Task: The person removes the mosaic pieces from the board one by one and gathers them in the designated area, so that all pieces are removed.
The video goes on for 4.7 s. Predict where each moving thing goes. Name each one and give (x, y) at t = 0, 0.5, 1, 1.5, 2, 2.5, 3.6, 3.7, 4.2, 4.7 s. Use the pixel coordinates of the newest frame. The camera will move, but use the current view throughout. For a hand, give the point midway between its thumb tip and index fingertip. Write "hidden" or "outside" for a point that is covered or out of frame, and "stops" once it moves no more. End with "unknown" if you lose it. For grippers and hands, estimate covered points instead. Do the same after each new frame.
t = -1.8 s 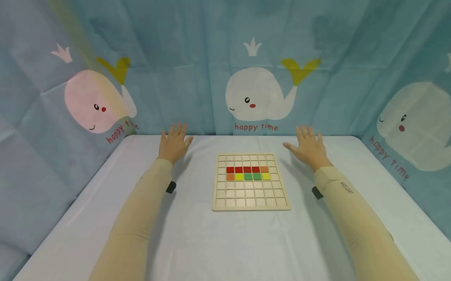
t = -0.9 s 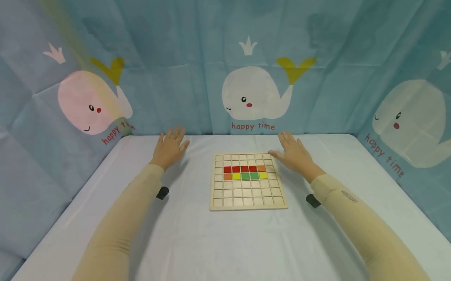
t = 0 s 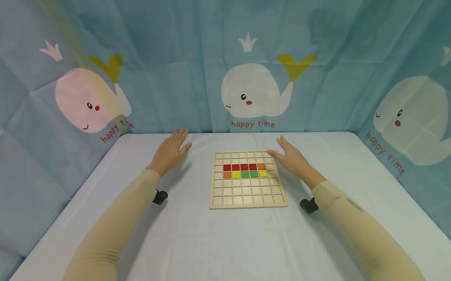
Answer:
right hand: (269, 145) (274, 148) (273, 154) (273, 160) (273, 165) stops

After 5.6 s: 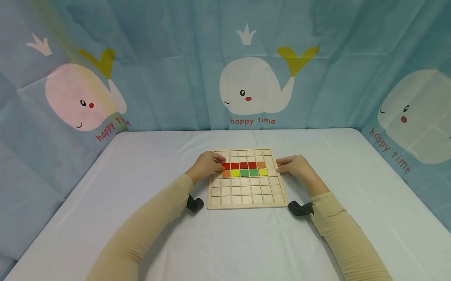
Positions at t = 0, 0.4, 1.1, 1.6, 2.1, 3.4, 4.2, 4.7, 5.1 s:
red square mosaic tile: (226, 166) (226, 166) (226, 166) (227, 166) (227, 166) (223, 162) (206, 161) (199, 162) (198, 165)
left hand: (221, 166) (222, 166) (223, 167) (223, 167) (223, 168) (221, 164) (202, 162) (196, 164) (195, 166)

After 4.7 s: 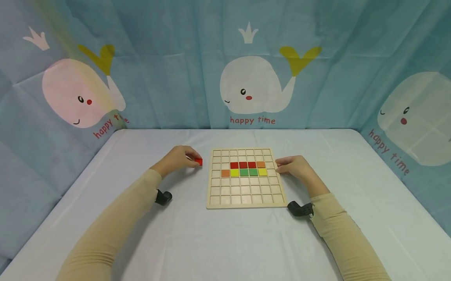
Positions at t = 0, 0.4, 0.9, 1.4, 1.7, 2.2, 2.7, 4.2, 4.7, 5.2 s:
left hand: (195, 163) (194, 165) (193, 167) (193, 167) (194, 167) (193, 166) (194, 161) (195, 155) (209, 157) (220, 157)

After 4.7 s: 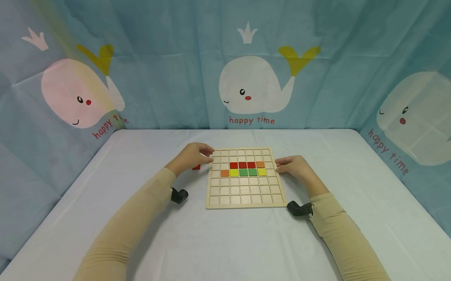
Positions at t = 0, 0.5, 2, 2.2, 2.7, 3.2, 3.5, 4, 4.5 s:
left hand: (209, 157) (219, 157) (232, 165) stops

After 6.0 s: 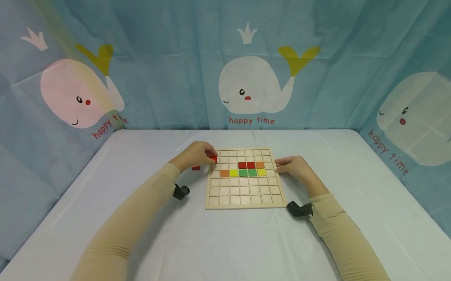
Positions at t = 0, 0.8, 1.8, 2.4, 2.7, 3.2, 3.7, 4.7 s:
red square mosaic tile: (213, 159) (196, 160) (181, 162) stops
left hand: (212, 161) (192, 161) (179, 164) (177, 166) (177, 167) (177, 167) (180, 159) (217, 157)

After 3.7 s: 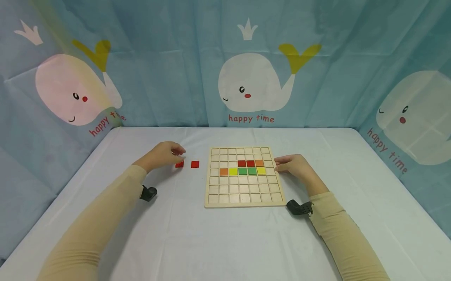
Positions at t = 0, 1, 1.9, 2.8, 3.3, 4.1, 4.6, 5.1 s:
left hand: (179, 157) (217, 155) (234, 160) (236, 165) (236, 165) (236, 162) (236, 159) (227, 157)

